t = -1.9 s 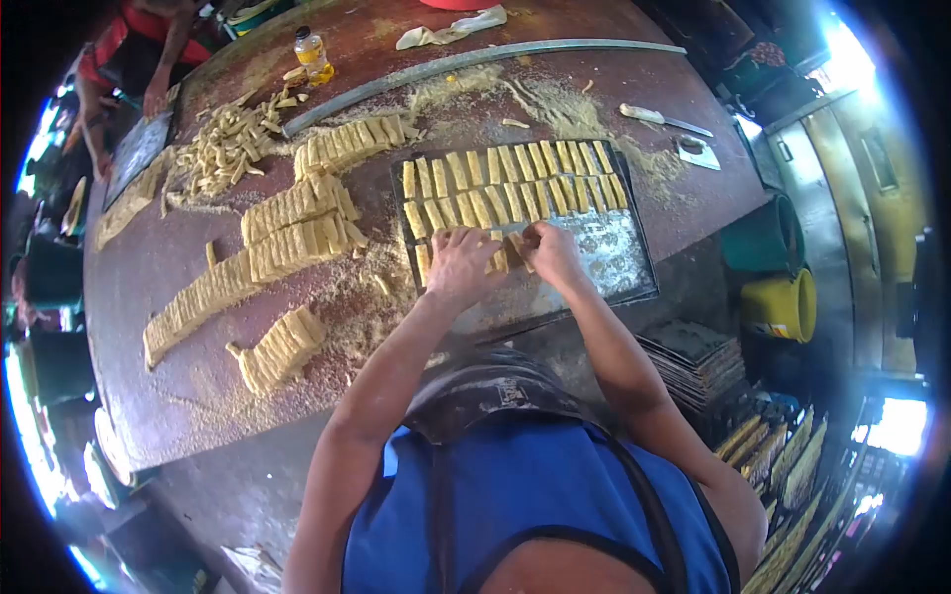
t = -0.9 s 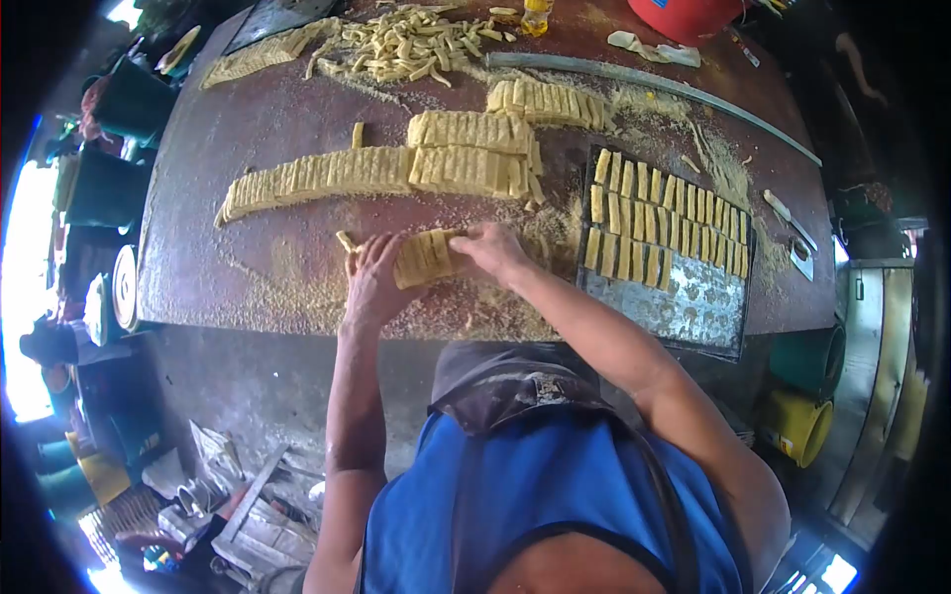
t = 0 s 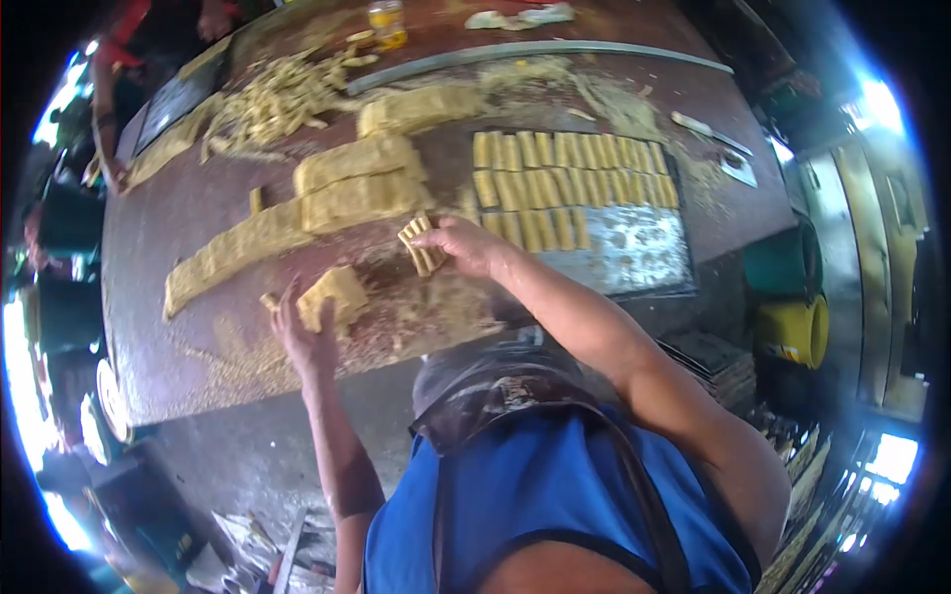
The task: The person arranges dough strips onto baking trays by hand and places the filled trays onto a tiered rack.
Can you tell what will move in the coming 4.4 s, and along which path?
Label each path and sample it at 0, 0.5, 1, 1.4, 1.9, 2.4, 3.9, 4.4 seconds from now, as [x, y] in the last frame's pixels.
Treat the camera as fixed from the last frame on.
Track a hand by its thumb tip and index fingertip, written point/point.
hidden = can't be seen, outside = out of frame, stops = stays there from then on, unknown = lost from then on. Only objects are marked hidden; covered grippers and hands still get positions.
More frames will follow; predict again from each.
bunch of dough strips: [423, 245] [595, 217] [617, 223] [630, 223] [635, 225] [610, 226] stops
bunch of dough strips: [343, 290] [343, 290] [343, 290] [343, 290] [343, 290] [343, 290] [407, 258] [654, 212]
left hand: [336, 301]/[303, 278] [576, 242]/[569, 215] [613, 250]/[606, 219] [623, 249]/[618, 220] [642, 245]/[636, 223] [471, 259]/[456, 261] [365, 327]/[349, 316] [610, 221]/[609, 205]
right hand: [416, 238]/[413, 236] [597, 226]/[606, 211] [618, 220]/[629, 212] [635, 222]/[643, 217] [647, 221]/[649, 216] [600, 193]/[602, 198] [399, 248]/[394, 243] [655, 223]/[660, 208]

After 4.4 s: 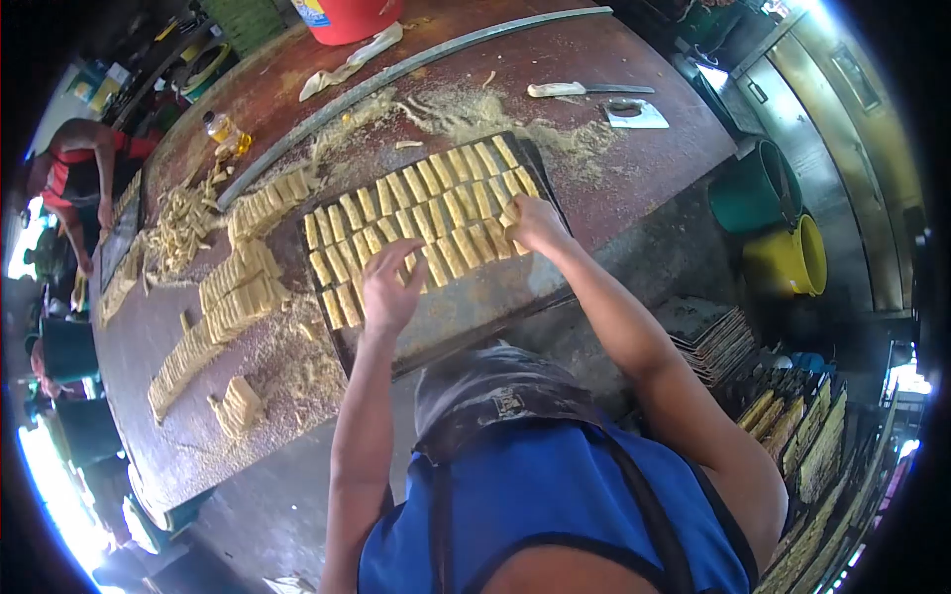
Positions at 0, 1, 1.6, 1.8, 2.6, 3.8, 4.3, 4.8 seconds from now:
bunch of dough strips: [510, 217] [524, 211] [527, 210] [531, 208] [532, 214] [527, 211] [388, 306] [361, 341]
left hand: [421, 263]/[416, 247] [525, 253]/[515, 218] [526, 249]/[520, 217] [523, 247]/[518, 217] [523, 248]/[518, 231] [534, 248]/[525, 227] [316, 303]/[312, 292] [355, 379]/[342, 350]
right hand: [506, 231]/[515, 209] [530, 219]/[532, 203] [535, 216]/[531, 200] [537, 215]/[537, 200] [545, 221]/[546, 199] [536, 211]/[540, 196] [384, 321]/[389, 310] [364, 344]/[374, 334]

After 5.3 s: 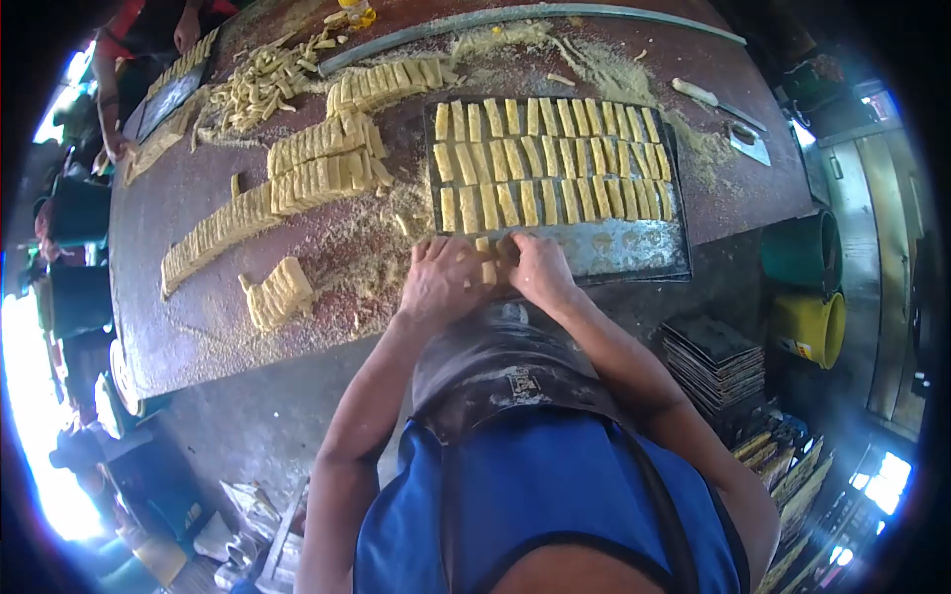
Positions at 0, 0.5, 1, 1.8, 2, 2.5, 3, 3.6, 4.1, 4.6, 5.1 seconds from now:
bunch of dough strips: [294, 279] [294, 279] [292, 281] [400, 226] [517, 226] [535, 240] [557, 249] [572, 247] [551, 250] stops
bunch of dough strips: hidden hidden hidden [297, 285] [297, 285] [297, 285] [297, 285] [297, 285] [297, 285] [287, 277] [326, 248]
left hand: [488, 290]/[487, 259] [480, 287]/[479, 250] [280, 316]/[258, 272] [291, 300]/[256, 270] [373, 285]/[355, 257] [523, 286]/[522, 249] [545, 280]/[548, 242] [569, 276]/[565, 240] [290, 302]/[256, 273] [300, 313]/[263, 280] [330, 283]/[301, 247]
right hand: [500, 260]/[511, 247] [501, 248]/[510, 239] [295, 275]/[314, 262] [378, 223]/[384, 215] [498, 246]/[507, 221] [539, 248]/[553, 228] [561, 240]/[575, 232] [580, 240]/[588, 230] [393, 241]/[404, 223] [279, 282]/[296, 255] [322, 255]/[332, 222]

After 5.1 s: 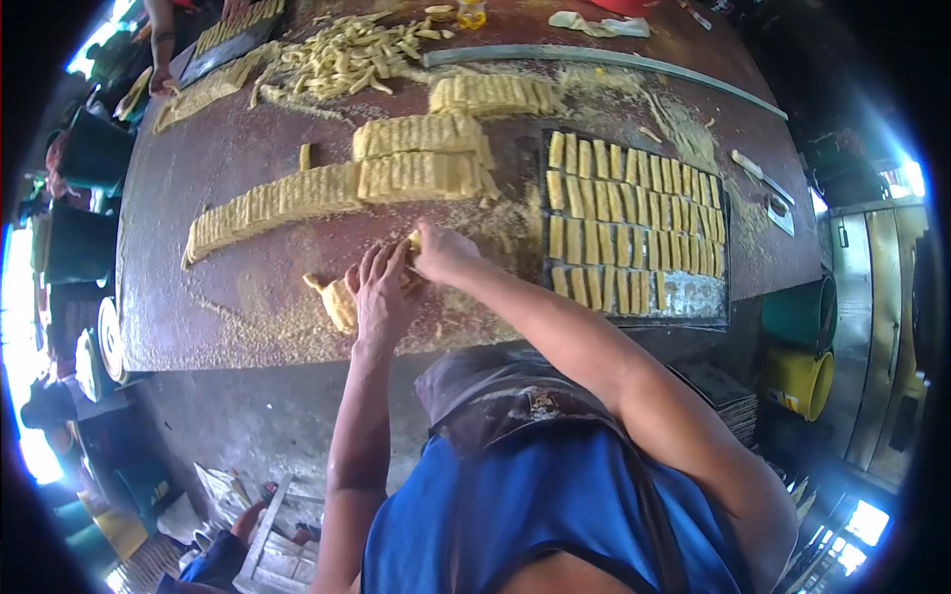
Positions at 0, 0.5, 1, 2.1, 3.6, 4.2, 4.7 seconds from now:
bunch of dough strips: [415, 248] [677, 258] [672, 280] [699, 294] [686, 294] stops
bunch of dough strips: hidden [455, 253] [455, 253] [455, 253] [438, 262] [725, 293] [732, 302]
left hand: [423, 288]/[399, 243] [546, 273]/[539, 241] [658, 316]/[668, 294] [697, 318]/[699, 293] [424, 243]/[418, 232] [667, 254]/[664, 242] [723, 322]/[727, 298]
right hand: [414, 256]/[426, 222] [662, 269]/[663, 256] [669, 289]/[678, 276] [710, 291]/[711, 291] [452, 268]/[450, 245] [721, 302]/[724, 296] [734, 298]/[735, 296]

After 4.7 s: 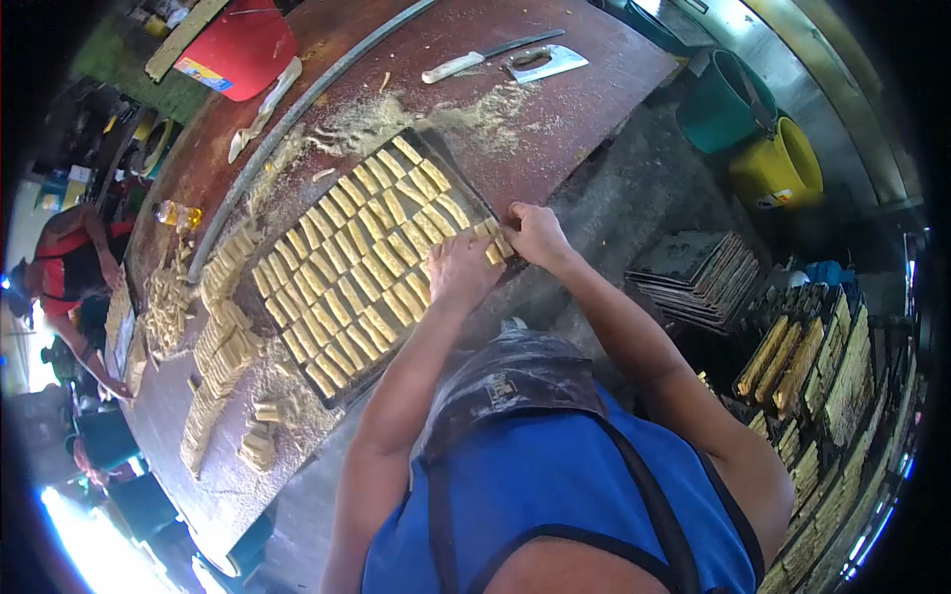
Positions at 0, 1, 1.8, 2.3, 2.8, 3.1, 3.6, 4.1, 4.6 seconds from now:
dark metal baking tray: [380, 267] [377, 267] [381, 261] [417, 240] hidden hidden hidden hidden hidden
left hand: [501, 268]/[488, 239] [292, 345]/[291, 350] [287, 350]/[291, 347] [271, 262]/[269, 236] [63, 308]/[81, 202] unknown
right hand: [503, 228]/[510, 220] [509, 232]/[514, 229] [521, 208]/[525, 212] [544, 450]/[564, 396] unknown

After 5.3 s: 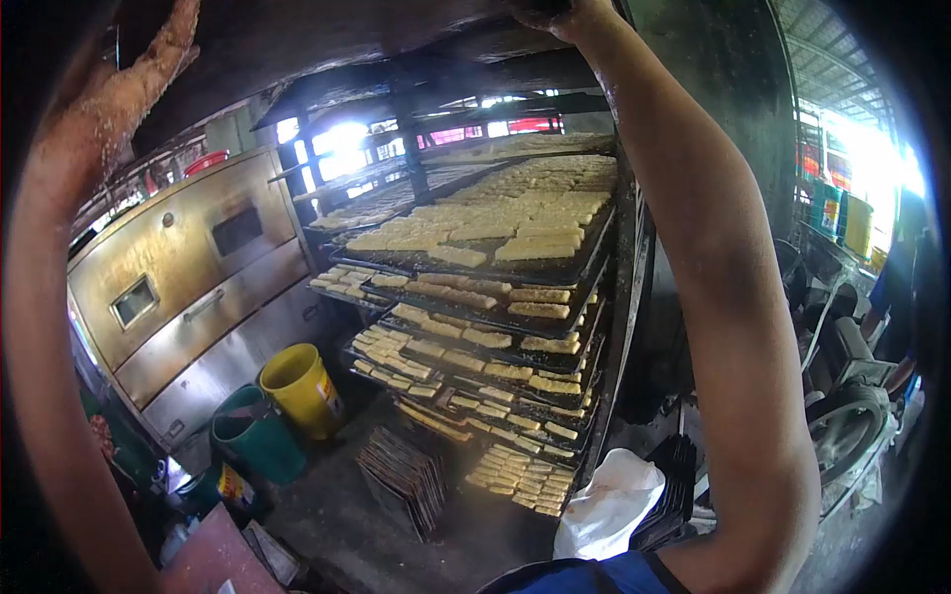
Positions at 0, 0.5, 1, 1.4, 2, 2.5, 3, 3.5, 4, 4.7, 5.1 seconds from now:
dark metal baking tray: [342, 30] [386, 30] [399, 25] [409, 20] [390, 30] [400, 25] [458, 13] [512, 10] hidden hidden hidden
left hand: outside/[206, 1] outside outside outside outside outside outside outside [393, 94]/[370, 95] unknown
right hand: outside outside outside outside outside outside outside [730, 36]/[736, 49] [643, 408]/[639, 367] outside outside

